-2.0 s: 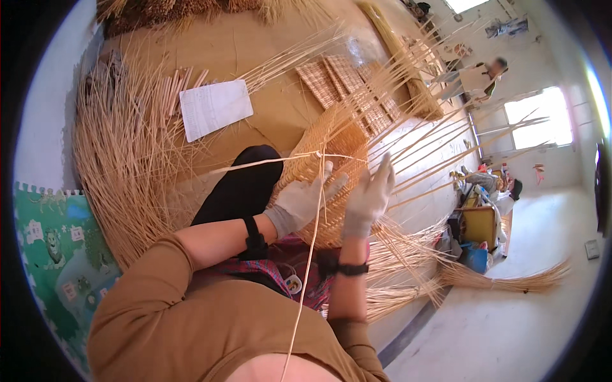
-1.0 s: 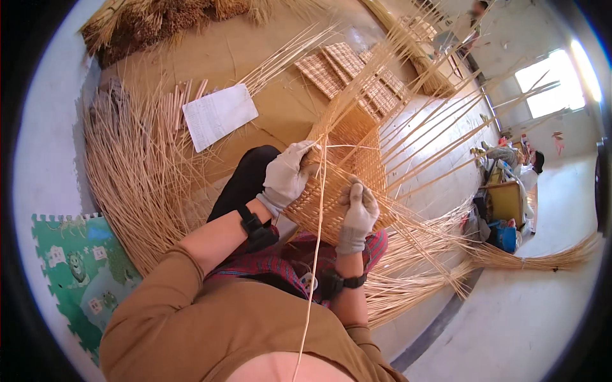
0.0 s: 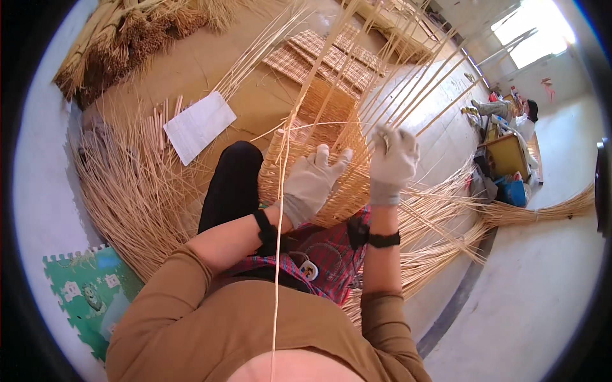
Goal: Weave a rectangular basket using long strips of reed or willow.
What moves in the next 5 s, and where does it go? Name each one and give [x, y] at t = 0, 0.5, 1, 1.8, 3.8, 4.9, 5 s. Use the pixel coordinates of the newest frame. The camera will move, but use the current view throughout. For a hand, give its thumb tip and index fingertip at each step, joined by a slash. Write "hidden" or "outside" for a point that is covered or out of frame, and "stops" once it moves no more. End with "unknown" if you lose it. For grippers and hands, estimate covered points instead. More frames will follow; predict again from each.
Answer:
woven reed basket: [320, 153] [328, 151] [333, 154] [324, 152] [295, 141] stops
long reed strip: [278, 248] [260, 241] [241, 239] [288, 242] [346, 229] [348, 227] [343, 230]
left hand: [332, 182]/[345, 153] [279, 136]/[274, 134] [277, 140]/[274, 133] [311, 174]/[326, 144] [303, 159]/[293, 121] [302, 157]/[298, 127] [301, 157]/[298, 127]
right hand: [387, 137]/[391, 129] [307, 96]/[342, 116] [317, 99]/[311, 95] [359, 128]/[361, 114] [297, 165]/[308, 157] [300, 164]/[302, 156] [294, 163]/[298, 153]

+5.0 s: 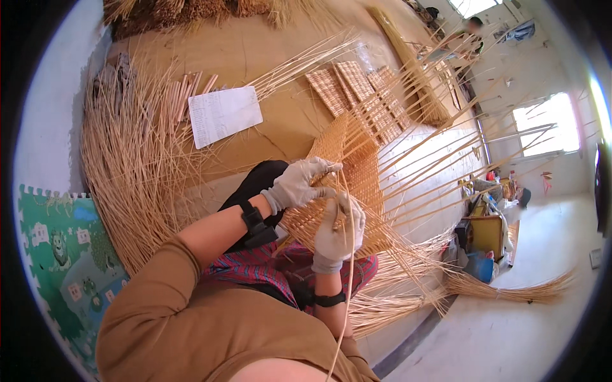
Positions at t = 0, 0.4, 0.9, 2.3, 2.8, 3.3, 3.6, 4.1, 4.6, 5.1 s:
woven reed basket: [340, 183] [342, 184] [348, 188] [359, 194] [351, 196] [369, 197] [361, 196] [357, 196] stops
long reed strip: [351, 272] [336, 271] [329, 273] [331, 274] [314, 271] [342, 268] [348, 261] [326, 279] [335, 278] [332, 274]
left hand: [333, 195]/[340, 166] [332, 190]/[337, 167] [326, 190]/[329, 168] [332, 183]/[326, 170] [317, 161]/[318, 160] [339, 162]/[339, 155] [322, 158]/[329, 161] [329, 179]/[338, 171] [326, 204]/[354, 193] [331, 190]/[335, 166]
right hand: [333, 203]/[341, 196] [327, 183]/[332, 179] [306, 212]/[316, 202] [315, 216]/[330, 206] [305, 219]/[312, 214] [343, 164]/[370, 150] [337, 157]/[349, 144] [346, 214]/[346, 205] [374, 194]/[382, 192] [332, 216]/[342, 207]

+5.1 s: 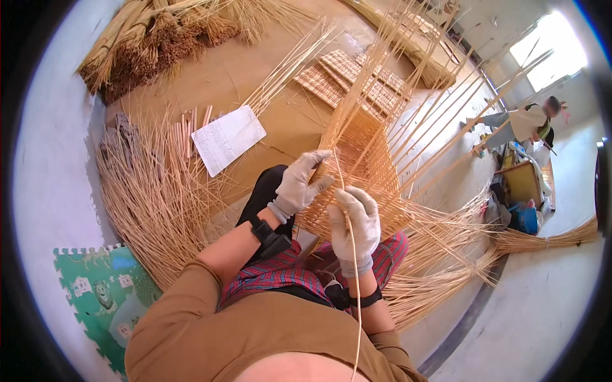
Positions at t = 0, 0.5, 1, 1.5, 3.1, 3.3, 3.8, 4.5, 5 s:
woven reed basket: [354, 178] [351, 173] [354, 177] [355, 181] [357, 178] [358, 180] [354, 187] [345, 195] [347, 196]
long reed strip: [355, 263] [366, 258] [359, 262] [343, 265] [359, 261] [404, 212] hidden hidden hidden
left hand: [333, 180]/[329, 156] [327, 174]/[324, 156] [323, 165]/[321, 158] [327, 166]/[325, 158] [313, 164]/[327, 164] [316, 168]/[327, 164] [329, 167]/[336, 160] [323, 153]/[343, 147] [332, 170]/[351, 166]
right hand: [332, 205]/[339, 193] [342, 194]/[345, 184] [345, 176]/[345, 163] [347, 174]/[349, 173] [344, 214]/[343, 196] [366, 195]/[362, 189] [371, 146]/[387, 125] [361, 180]/[364, 177] [371, 187]/[376, 174]

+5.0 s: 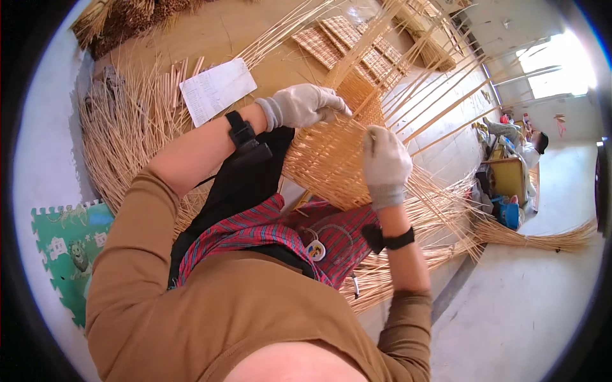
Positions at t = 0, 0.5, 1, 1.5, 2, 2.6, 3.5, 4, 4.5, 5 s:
woven reed basket: [342, 145] [348, 144] [356, 137] [356, 136] [374, 130] [374, 130] [374, 130] [374, 130] [374, 130] [364, 140]
small blue and white tape measure: [316, 250] [316, 250] [316, 250] [316, 250] [323, 249] [333, 248] [300, 164] [293, 180] [299, 181] hidden
red-handled pruning shears: [355, 286] [355, 286] [355, 286] [355, 286] [355, 286] [355, 286] [353, 276] [352, 272] [392, 246] [394, 245]
left hand: [328, 118]/[349, 116] [335, 105]/[346, 103] [371, 85]/[348, 70] [343, 88]/[356, 73] [315, 154]/[342, 133] [346, 275]/[367, 237] [314, 131]/[313, 147] [308, 153]/[311, 150] [309, 153]/[315, 159] [313, 160]/[310, 157]
right hand: [368, 139]/[374, 127] [389, 131]/[409, 114] [401, 103]/[404, 93] [352, 100]/[383, 90] [310, 263]/[304, 252] [323, 259]/[341, 240] [330, 273]/[358, 267] [352, 265]/[353, 265] [381, 238]/[390, 228] [372, 242]/[389, 231]

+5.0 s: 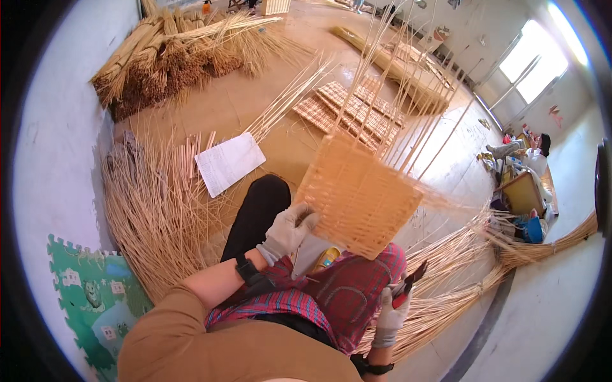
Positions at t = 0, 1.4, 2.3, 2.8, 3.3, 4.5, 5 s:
woven reed basket: [360, 193] [323, 190] [332, 197] [336, 200] [344, 205] stops
red-handled pruning shears: [405, 286] [320, 168] [359, 184] [363, 192] [378, 197] [390, 202] [410, 216]
left hand: [317, 219]/[315, 217] [333, 224]/[336, 215] [320, 197]/[313, 193] [321, 195]/[310, 194] [337, 205]/[335, 201] [330, 205]/[345, 190] [330, 215]/[348, 198]
right hand: [386, 290]/[402, 277] [364, 176]/[345, 157] [392, 203]/[389, 179] [396, 207]/[390, 185] [403, 208]/[400, 187] [403, 220]/[416, 196] [425, 233]/[433, 210]

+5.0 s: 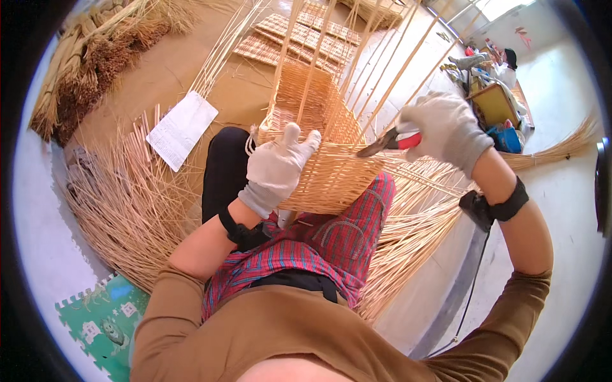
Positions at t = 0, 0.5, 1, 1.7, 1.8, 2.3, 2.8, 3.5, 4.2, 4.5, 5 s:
woven reed basket: [316, 143] [309, 145] [307, 144] [312, 139] [312, 139] [317, 142] [313, 142] [307, 143] [320, 128] [318, 120] [324, 124]
red-handled pruning shears: [392, 140] [399, 123] [381, 129] [397, 134] [399, 132] [393, 143] [416, 147] [380, 241] [385, 252] [387, 258] [394, 274]
left hand: [299, 155]/[315, 132] [352, 157]/[359, 146] [350, 157]/[357, 150] [335, 239]/[335, 236] [335, 235]/[336, 232] [328, 163]/[343, 140] [353, 157]/[360, 148] [305, 190]/[301, 181] [299, 104]/[315, 75] [301, 91]/[314, 72] [330, 176]/[324, 163]
right hand: [410, 156]/[414, 129] [406, 137]/[415, 110] [395, 139]/[394, 103] [408, 137]/[403, 111] [414, 134]/[406, 110] [409, 143]/[409, 131] [432, 153]/[429, 131] [368, 241]/[375, 242] [316, 97]/[339, 67] [312, 88]/[331, 80] [337, 182]/[315, 176]

